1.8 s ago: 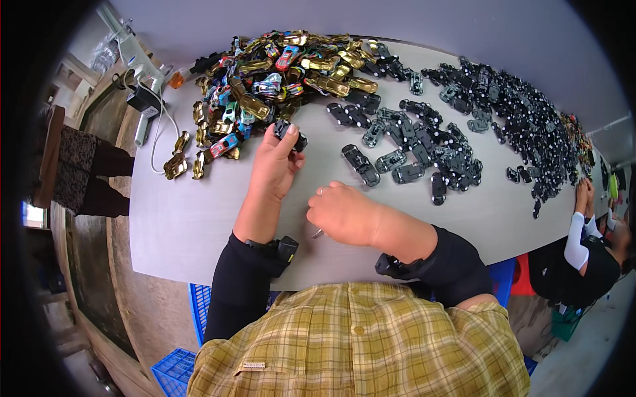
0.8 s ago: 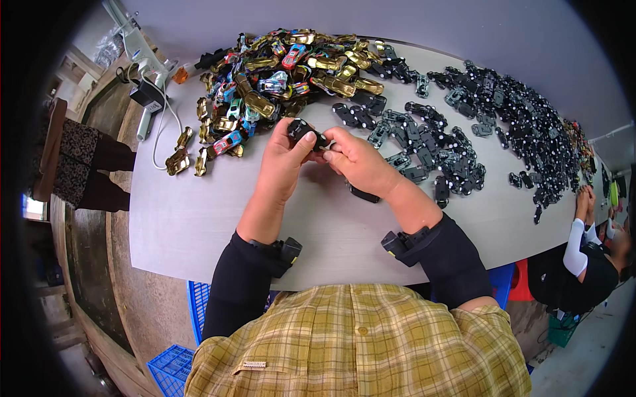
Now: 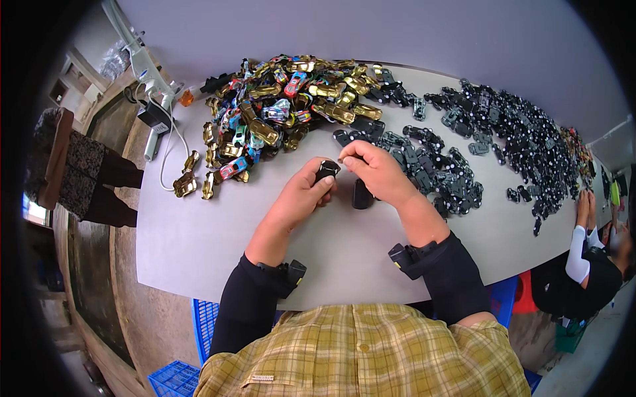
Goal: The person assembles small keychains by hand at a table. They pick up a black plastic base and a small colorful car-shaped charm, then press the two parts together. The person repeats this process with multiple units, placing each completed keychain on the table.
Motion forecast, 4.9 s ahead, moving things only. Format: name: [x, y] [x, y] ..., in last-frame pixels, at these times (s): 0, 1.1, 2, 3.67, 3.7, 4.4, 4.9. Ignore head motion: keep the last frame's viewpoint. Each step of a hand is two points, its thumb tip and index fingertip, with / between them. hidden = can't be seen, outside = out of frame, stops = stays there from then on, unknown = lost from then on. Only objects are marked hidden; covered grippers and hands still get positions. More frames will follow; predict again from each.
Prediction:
keys with black fob: [362, 193] [363, 203] [361, 200] [347, 227] stops
toy car with black underside: [327, 172] [336, 182] [331, 173] hidden hidden hidden hidden
light blue patterned car shell: hidden hidden hidden hidden hidden [229, 147] [286, 142]
left hand: [330, 179]/[334, 172] [339, 187]/[345, 183] [334, 176]/[337, 176] [237, 186]/[231, 173] [237, 187]/[232, 174] [229, 165]/[221, 152] [288, 160]/[270, 155]
right hand: [346, 163]/[343, 162] [351, 179]/[347, 177] [344, 166]/[343, 165] [337, 175]/[340, 170] [338, 176]/[341, 169] [341, 165]/[341, 163] [328, 172]/[326, 163]

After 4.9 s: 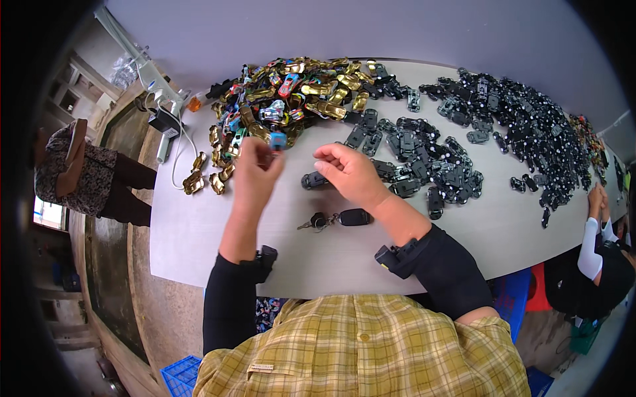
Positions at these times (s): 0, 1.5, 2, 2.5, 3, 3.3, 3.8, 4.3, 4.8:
black toy car base: [316, 180] [316, 162] [312, 161] [313, 166] [306, 162] stops
light blue patterned car shell: [277, 141] [322, 147] [313, 153] [315, 155] [309, 155] [309, 157] [298, 156] [306, 159] [313, 161]
left hand: [280, 157]/[264, 153] [320, 169]/[319, 153] [312, 160]/[315, 147] [316, 163]/[319, 148] [303, 153]/[318, 153] [304, 153]/[315, 153] [310, 154]/[305, 157] stops
right hand: [317, 166]/[316, 158] [326, 159]/[329, 143] [323, 163]/[319, 147] [324, 164]/[318, 149] [320, 170]/[313, 148] [315, 177]/[310, 155] [313, 183]/[312, 159] [316, 179]/[314, 155] [316, 177]/[316, 159]

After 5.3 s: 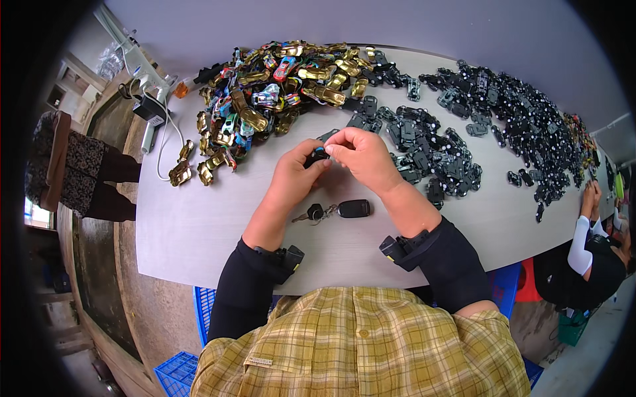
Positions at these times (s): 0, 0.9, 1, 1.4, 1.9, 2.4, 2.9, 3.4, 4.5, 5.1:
black toy car base: [316, 156] [292, 173] [254, 196] [190, 305] hidden hidden hidden hidden hidden hidden
black toy car base: [329, 136] [329, 136] [329, 136] [329, 136] [325, 148] [318, 161] [323, 158] [319, 158] [308, 141] [302, 140]
green and red car shell: hidden hidden hidden hidden hidden [231, 155] [314, 159] [336, 135] [329, 139] [326, 140]
left hand: [328, 161]/[327, 153] [289, 159]/[298, 164] [250, 183]/[259, 185] [177, 297]/[174, 291] [238, 178]/[222, 152] [230, 164]/[227, 150] [307, 146]/[309, 136] [311, 166]/[309, 150] [303, 141]/[309, 123] [295, 133]/[305, 125]
right hand: [328, 148]/[327, 147] [333, 138]/[331, 141] [334, 139]/[332, 142] [336, 139]/[335, 139] [338, 156]/[337, 143] [332, 156]/[334, 151] [333, 158]/[316, 137] [338, 148]/[341, 131] [330, 155]/[333, 132] [331, 155]/[331, 132]

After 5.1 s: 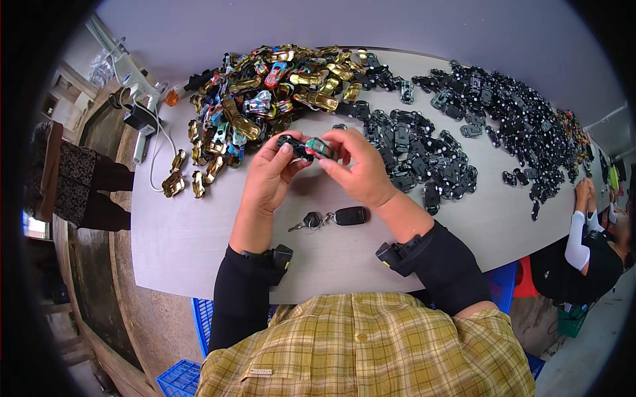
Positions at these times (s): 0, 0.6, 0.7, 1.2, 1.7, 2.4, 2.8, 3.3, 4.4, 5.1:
black toy car base: [295, 148] [307, 153] [305, 153] [303, 152] [306, 154] [310, 161] [311, 161] [304, 160] [303, 168] [301, 159]
green and red car shell: [320, 148] [322, 143] [324, 140] [315, 148] [317, 145] [310, 150] [311, 151] [308, 154] [302, 153] hidden
left hand: [289, 141]/[298, 132] [312, 158]/[311, 138] [308, 155]/[307, 137] [305, 153]/[305, 137] [308, 154]/[307, 135] [313, 157]/[312, 139] [314, 157]/[313, 140] [302, 148]/[313, 143] [301, 144]/[308, 152] [310, 145]/[300, 151]
right hand: [326, 162]/[325, 139] [330, 149]/[330, 139] [329, 150]/[331, 137] [316, 165]/[322, 145] [323, 163]/[322, 138] [322, 166]/[316, 142] [321, 166]/[312, 140] [320, 171]/[309, 140] [311, 174]/[310, 149] [312, 177]/[315, 161]

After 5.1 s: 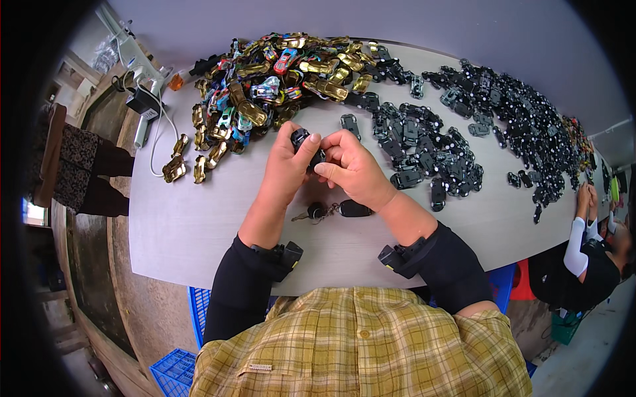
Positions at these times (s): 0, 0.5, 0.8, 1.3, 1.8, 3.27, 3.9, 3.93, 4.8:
black toy car base: [307, 148] [306, 148] [307, 144] [316, 153] [322, 161] hidden hidden hidden hidden
black toy car base: hidden hidden hidden hidden hidden [304, 183] [284, 151] stops
left hand: [317, 134]/[306, 139] [316, 133]/[304, 137] [320, 137]/[306, 134] [327, 156]/[328, 148] [325, 167]/[327, 156] [302, 194]/[307, 166] [275, 130]/[293, 128] [276, 129]/[294, 128] [274, 132]/[297, 130]
right hand: [318, 166]/[321, 150] [321, 163]/[318, 149] [322, 161]/[320, 147] [332, 145]/[330, 143] [333, 153]/[338, 151] [352, 123]/[356, 111] [323, 134]/[323, 129] [321, 137]/[320, 135] [319, 149]/[316, 126]

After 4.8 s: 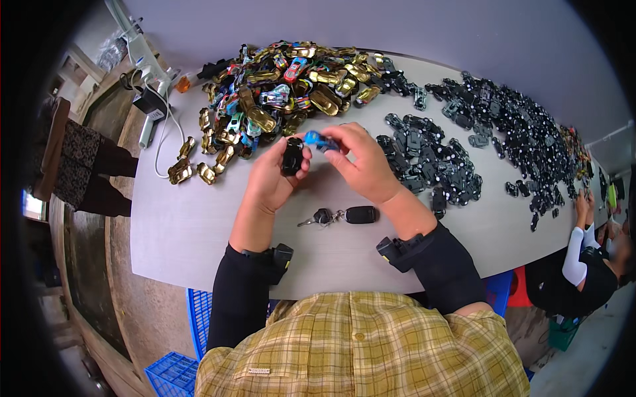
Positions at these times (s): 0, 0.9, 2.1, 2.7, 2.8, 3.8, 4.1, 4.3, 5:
black toy car base: [291, 157] [309, 150] [308, 152] [307, 153] [304, 152] [307, 157] [316, 162] [317, 166] [185, 252]
bright blue car shell: [321, 141] [319, 139] [312, 147] [301, 142] [302, 142] [307, 145] [320, 155] [320, 159] [189, 247]
left hand: [285, 138]/[308, 137] [301, 139]/[312, 125] [306, 142]/[313, 138] [313, 144]/[307, 146] [317, 147]/[307, 144] [320, 152]/[315, 148] [327, 165]/[326, 159] [326, 167]/[326, 162] [200, 255]/[190, 246]
right hand: [329, 156]/[327, 134] [325, 154]/[324, 134] [316, 167]/[316, 144] [314, 172]/[314, 151] [313, 171]/[314, 150] [326, 155]/[325, 148] [328, 152]/[327, 152] [328, 155]/[331, 153] [355, 149]/[354, 128]

